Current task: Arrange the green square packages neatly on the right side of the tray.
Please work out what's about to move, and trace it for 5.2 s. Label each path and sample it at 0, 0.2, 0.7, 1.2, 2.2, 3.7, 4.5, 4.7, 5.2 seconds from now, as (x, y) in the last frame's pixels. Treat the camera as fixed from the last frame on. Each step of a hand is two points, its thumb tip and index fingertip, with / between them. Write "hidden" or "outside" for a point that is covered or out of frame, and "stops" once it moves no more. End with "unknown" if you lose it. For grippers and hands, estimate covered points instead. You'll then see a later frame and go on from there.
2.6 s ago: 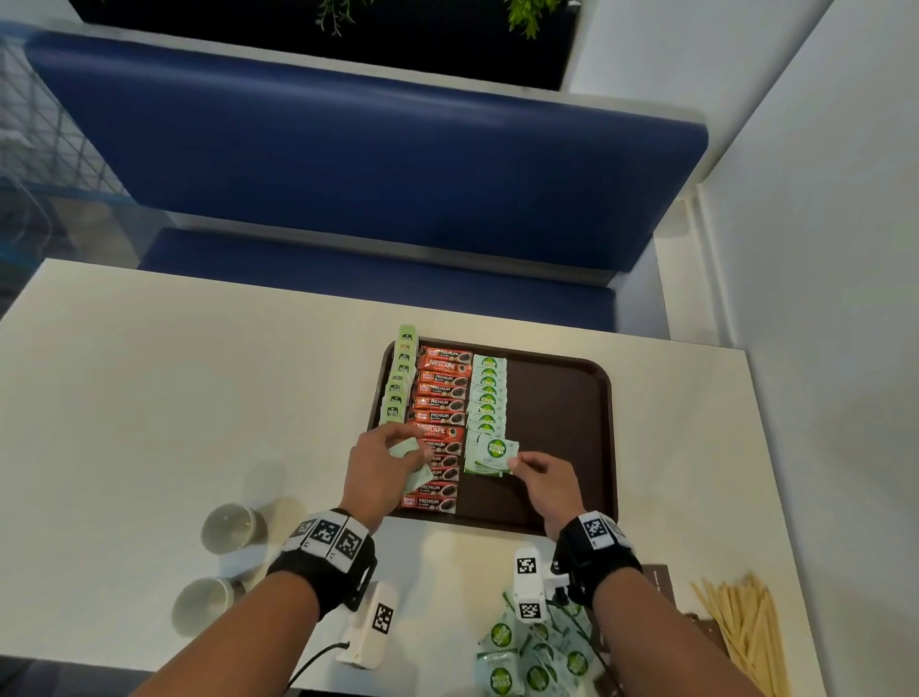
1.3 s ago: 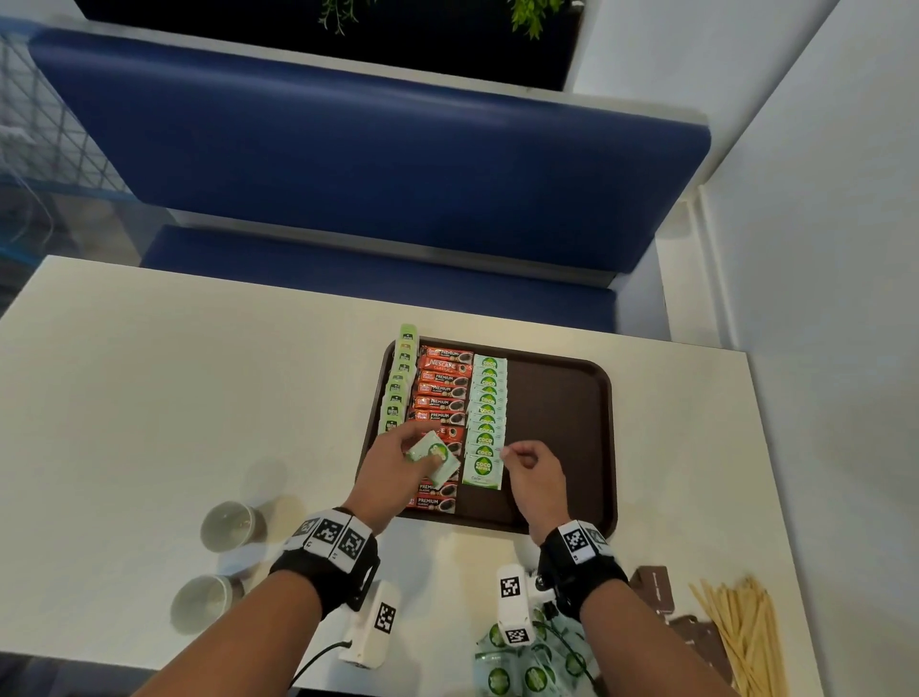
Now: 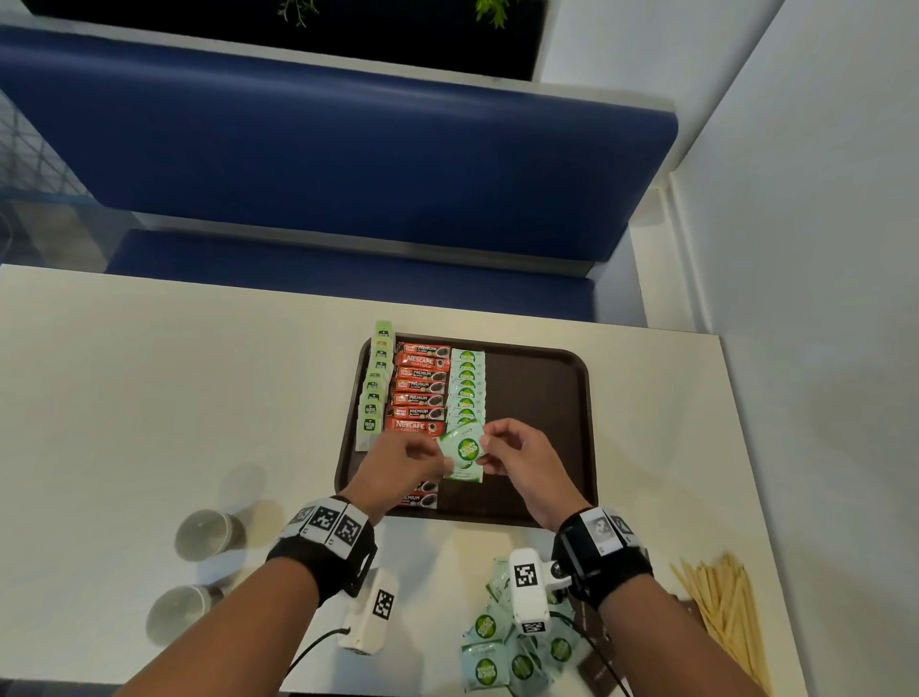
green square packet: (465, 450) (468, 459) (468, 455) (462, 475) stops
bunch of green square packets: (510, 650) (510, 650) (510, 650) (510, 650) (510, 650) (539, 655) (533, 615) (531, 613) (515, 617)
left hand: (453, 463)/(447, 463) (464, 451)/(458, 445) (439, 465)/(424, 448) (426, 475)/(417, 459) (427, 480)/(417, 464) (528, 614)/(526, 544) (495, 593)/(506, 561) (496, 593)/(508, 573) (504, 570)/(501, 577)
right hand: (485, 438)/(480, 438) (473, 434)/(464, 436) (487, 465)/(484, 464) (481, 486)/(476, 489) (483, 483)/(484, 486) (465, 667)/(572, 664) (480, 634)/(531, 614) (475, 632)/(524, 605) (476, 620)/(500, 610)

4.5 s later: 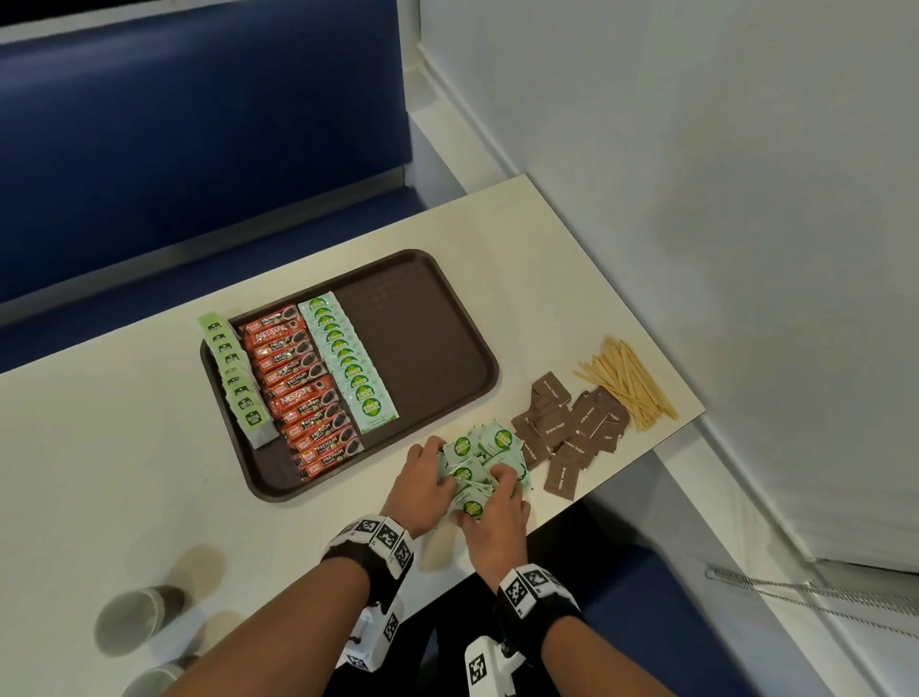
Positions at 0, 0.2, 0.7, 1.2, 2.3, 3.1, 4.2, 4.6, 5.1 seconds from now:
bunch of green square packets: (478, 469) (476, 467) (461, 475) (428, 468) (364, 416) (316, 418) (294, 407) (257, 417) (249, 421)
green square packet: hidden hidden hidden hidden hidden (346, 370) (349, 363) (374, 408) (376, 421)
left hand: (451, 479)/(448, 449) (450, 478)/(452, 457) (444, 454)/(445, 462) (405, 447)/(410, 459) (353, 377)/(347, 370) (324, 374)/(321, 357) (297, 368)/(290, 356) (252, 385)/(249, 379) (246, 389)/(242, 385)
right hand: (457, 518)/(488, 475) (452, 518)/(479, 472) (446, 509)/(460, 488) (425, 499)/(438, 465) (390, 407)/(392, 396) (355, 369)/(350, 364) (367, 352)/(367, 353) (392, 401)/(392, 411) (391, 411)/(392, 418)

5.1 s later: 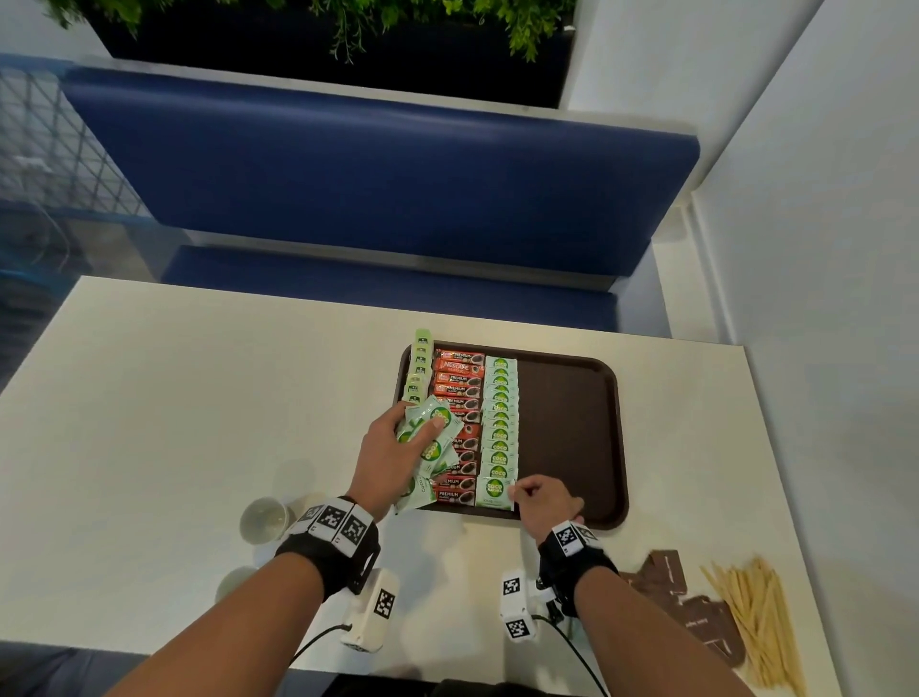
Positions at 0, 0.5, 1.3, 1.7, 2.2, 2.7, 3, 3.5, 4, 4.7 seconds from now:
bunch of green square packets: (432, 444) (428, 445) (457, 428) (465, 409) (463, 415) (437, 411) stops
green square packet: hidden hidden hidden (502, 371) (496, 384) (511, 351) (507, 353) stops
left hand: (441, 418)/(437, 411) (438, 417)/(432, 412) (468, 399)/(468, 390) (473, 375)/(476, 368) (473, 379)/(473, 371) (440, 382)/(439, 381) stops
right hand: (512, 489)/(510, 496) (517, 490)/(515, 494) (485, 394)/(486, 402) (514, 378)/(513, 374) (514, 397)/(511, 398) (526, 349)/(524, 353) (523, 351)/(521, 354) stops

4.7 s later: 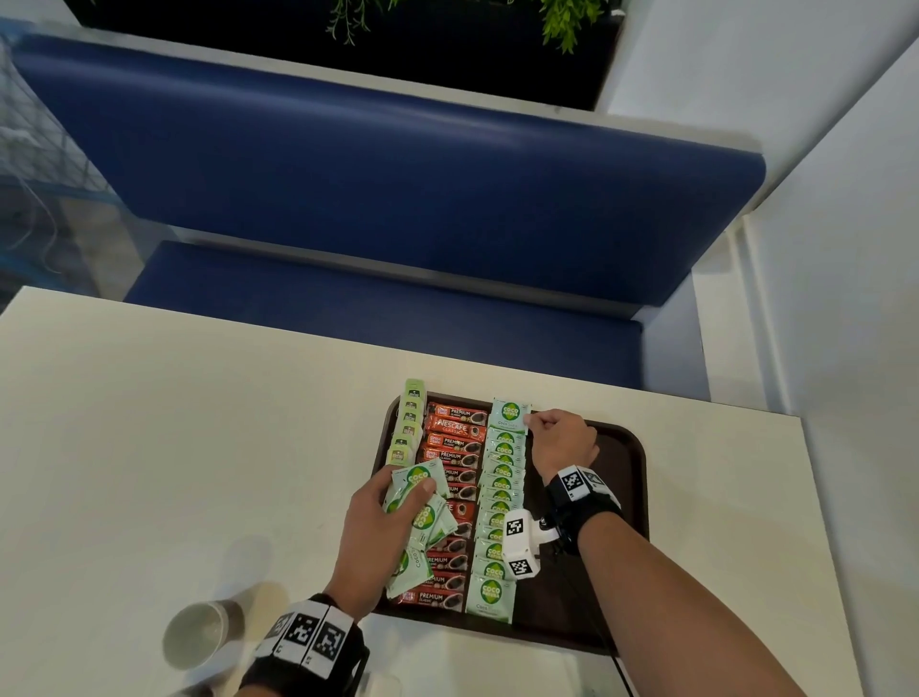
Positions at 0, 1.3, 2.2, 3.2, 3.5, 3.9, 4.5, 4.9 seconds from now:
bunch of green square packets: (422, 519) (462, 510) (430, 521) (441, 508) (451, 505) (456, 529) (451, 547) (437, 548)
green square packet: hidden (483, 453) (511, 423) (509, 427) (509, 427) (509, 427) (509, 427) hidden
green square packet: hidden hidden hidden hidden hidden (494, 469) (492, 487) (519, 427)
left hand: (428, 479)/(428, 473) (473, 456)/(476, 456) (438, 471)/(438, 474) (451, 454)/(444, 451) (464, 440)/(460, 437) (482, 471)/(476, 464) (473, 500)/(472, 502) (455, 505)/(456, 507)
right hand: (532, 412)/(530, 422) (504, 457)/(503, 457) (527, 429)/(527, 434) (539, 426)/(540, 425) (463, 480)/(487, 465) (499, 478)/(497, 472) (508, 495)/(507, 491) (537, 431)/(534, 432)

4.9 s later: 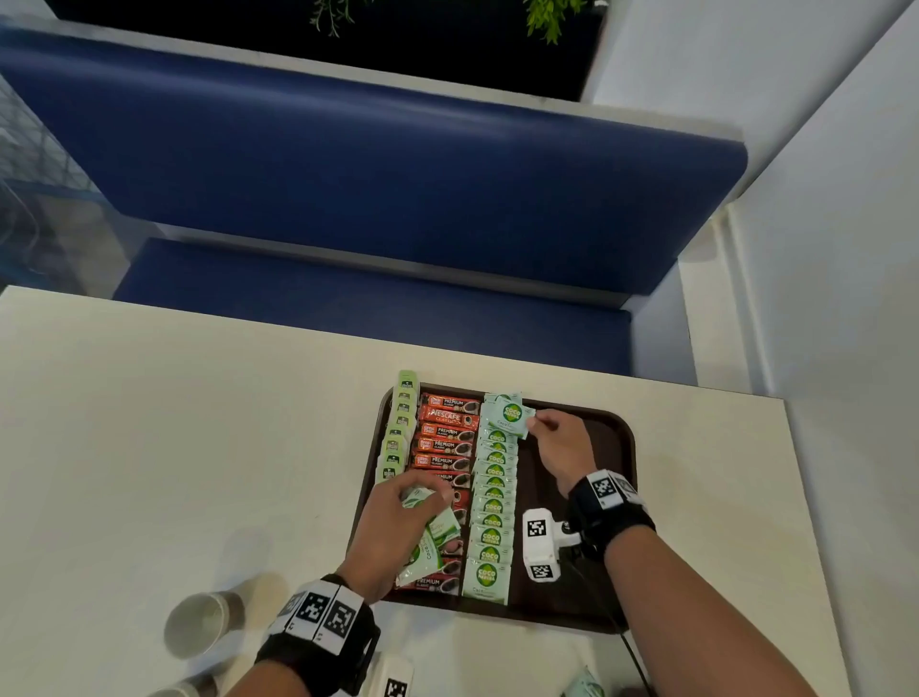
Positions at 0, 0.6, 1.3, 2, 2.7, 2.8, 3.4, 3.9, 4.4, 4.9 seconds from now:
bunch of green square packets: (432, 533) (428, 531) (424, 533) (445, 509) (436, 515) (436, 516) (425, 524) stops
green square packet: hidden hidden hidden hidden (476, 469) (476, 474) (507, 428) (501, 431) (500, 436) (499, 439)
left hand: (450, 491)/(450, 492) (447, 490)/(447, 491) (442, 492)/(444, 494) (459, 437)/(462, 452) (462, 459)/(462, 461) (465, 459)/(463, 463) (445, 477)/(442, 485) stops
right hand: (529, 419)/(526, 420) (523, 426)/(525, 426) (518, 425)/(523, 424) (458, 475)/(470, 463) (491, 470)/(492, 459) (492, 476)/(492, 468) (525, 434)/(522, 432) (518, 435)/(516, 436) (518, 440)/(521, 441) (520, 442)/(524, 443)

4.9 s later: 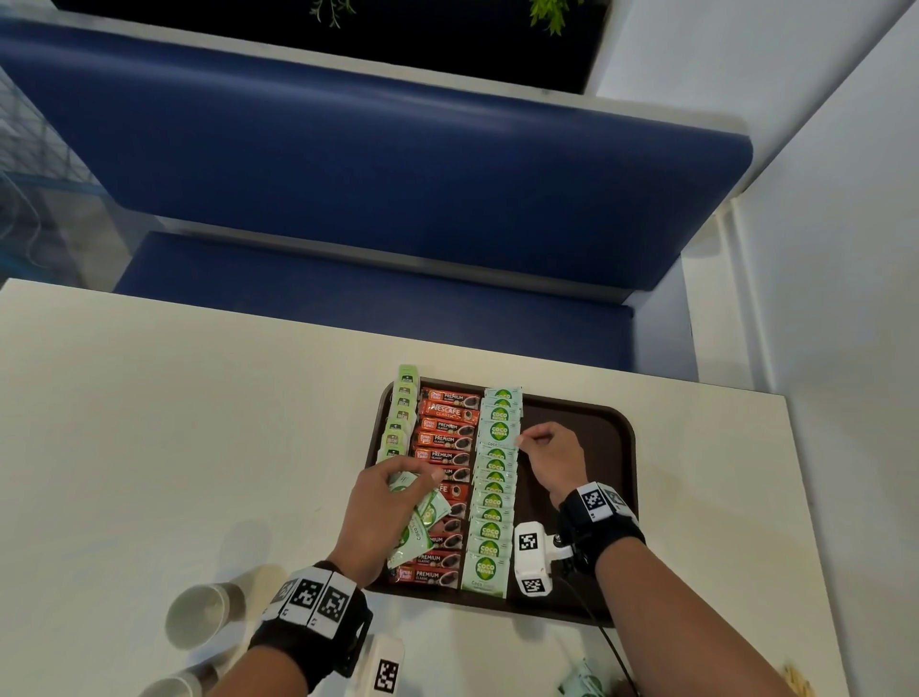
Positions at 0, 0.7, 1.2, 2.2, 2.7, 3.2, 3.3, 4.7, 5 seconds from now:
bunch of green square packets: (422, 519) (435, 521) (440, 532) (449, 543) (431, 535) (428, 536) (428, 536) (456, 483) (459, 489)
green square packet: hidden (463, 486) (491, 474) (484, 494) (506, 429) (500, 440) (500, 440) hidden hidden
left hand: (440, 471)/(438, 477) (456, 458)/(457, 453) (469, 478)/(465, 472) (474, 508)/(471, 503) (455, 500)/(454, 498) (450, 502)/(449, 499) (449, 502)/(448, 499) (482, 455)/(482, 454) (483, 459)/(481, 460)
right hand: (519, 436)/(524, 438) (463, 486)/(472, 480) (506, 471)/(507, 466) (501, 505)/(496, 502) (528, 433)/(524, 431) (523, 442)/(519, 443) (523, 444)/(520, 445) (523, 463)/(526, 448) (520, 467)/(524, 455)

